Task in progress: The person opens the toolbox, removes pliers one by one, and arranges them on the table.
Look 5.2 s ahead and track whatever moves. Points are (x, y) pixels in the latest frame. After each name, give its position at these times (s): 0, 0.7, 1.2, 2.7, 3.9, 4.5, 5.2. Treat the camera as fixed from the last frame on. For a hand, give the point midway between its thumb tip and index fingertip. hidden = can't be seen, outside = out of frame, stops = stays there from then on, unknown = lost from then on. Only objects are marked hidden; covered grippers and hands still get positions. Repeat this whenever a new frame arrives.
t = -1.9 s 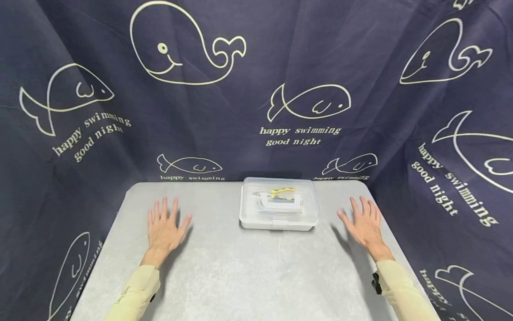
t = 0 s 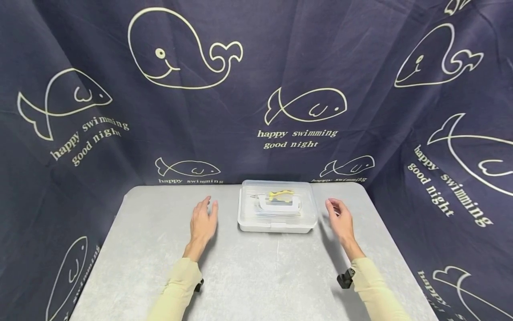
clear and white plastic toolbox: (277, 207) (277, 207) (278, 207) (272, 212) (260, 226) (255, 233) (254, 237)
left hand: (217, 200) (235, 199) (244, 196) (238, 201) (224, 216) (217, 224) (214, 228)
right hand: (334, 201) (327, 200) (320, 200) (313, 204) (303, 216) (299, 223) (301, 229)

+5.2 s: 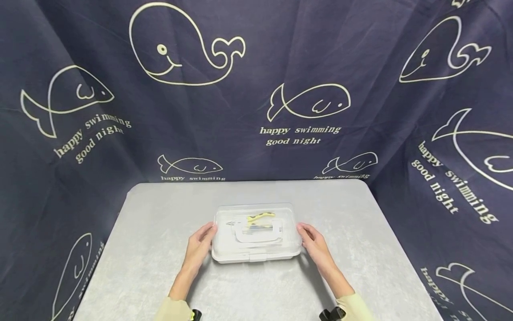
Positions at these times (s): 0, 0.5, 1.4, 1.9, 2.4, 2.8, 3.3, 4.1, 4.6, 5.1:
right hand: (303, 226) (309, 233) (297, 257) (278, 259) (266, 260) (264, 260) (264, 262) (264, 263) (267, 268) (268, 273)

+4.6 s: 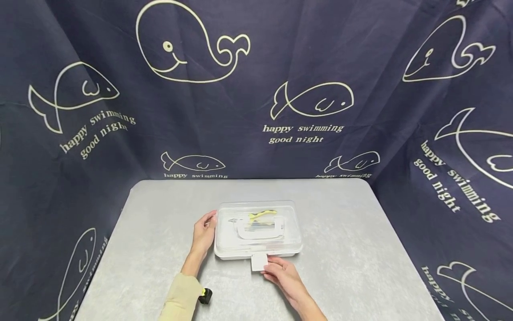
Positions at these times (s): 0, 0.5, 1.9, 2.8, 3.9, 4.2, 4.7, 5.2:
clear and white plastic toolbox: (258, 231) (258, 230) (259, 230) (258, 230) (259, 228) (259, 227) (259, 224) (258, 220)
right hand: (268, 265) (270, 270) (299, 256) (306, 241) (308, 224) (308, 218) (307, 203) (306, 189)

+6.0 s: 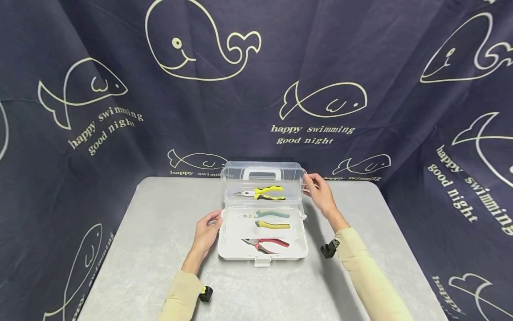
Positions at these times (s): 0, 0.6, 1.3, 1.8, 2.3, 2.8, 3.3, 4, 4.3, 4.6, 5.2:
yellow and black needle-nose pliers: (259, 193) (259, 193) (259, 193) (259, 193) (259, 193) (259, 193) (259, 193) (259, 193) (259, 193) (250, 171) (252, 171)
right hand: (310, 178) (305, 185) (303, 189) (302, 191) (304, 188) (306, 177) (296, 169) (276, 169) (270, 170) (266, 172) (260, 172)

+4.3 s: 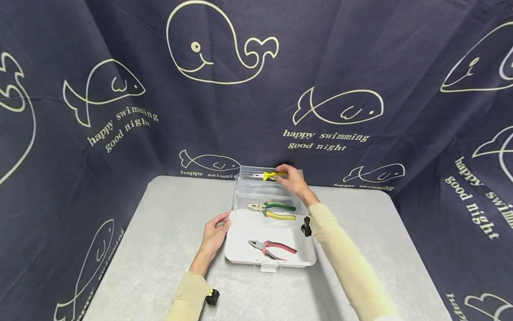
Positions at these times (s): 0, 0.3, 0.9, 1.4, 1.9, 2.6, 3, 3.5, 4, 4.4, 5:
yellow and black needle-nose pliers: (267, 177) (268, 176) (268, 177) (267, 177) (267, 177) (268, 175) (274, 173) (283, 168) (296, 169) (303, 173) (320, 178)
right hand: (280, 174) (276, 176) (270, 176) (269, 177) (268, 176) (270, 176) (275, 176) (283, 169) (296, 169) (305, 171) (324, 177)

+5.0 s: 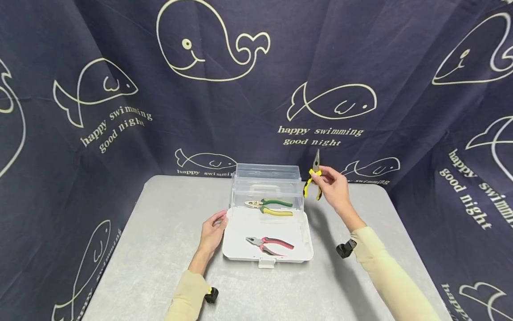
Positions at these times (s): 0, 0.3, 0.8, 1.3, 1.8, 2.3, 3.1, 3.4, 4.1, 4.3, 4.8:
yellow and black needle-nose pliers: (315, 174) (323, 181) (330, 198) (333, 217) (335, 234) (336, 237) (336, 244) stops
right hand: (319, 173) (327, 180) (336, 196) (338, 216) (340, 231) (341, 237) (346, 234) (342, 224) (326, 207) (319, 204) (302, 203)

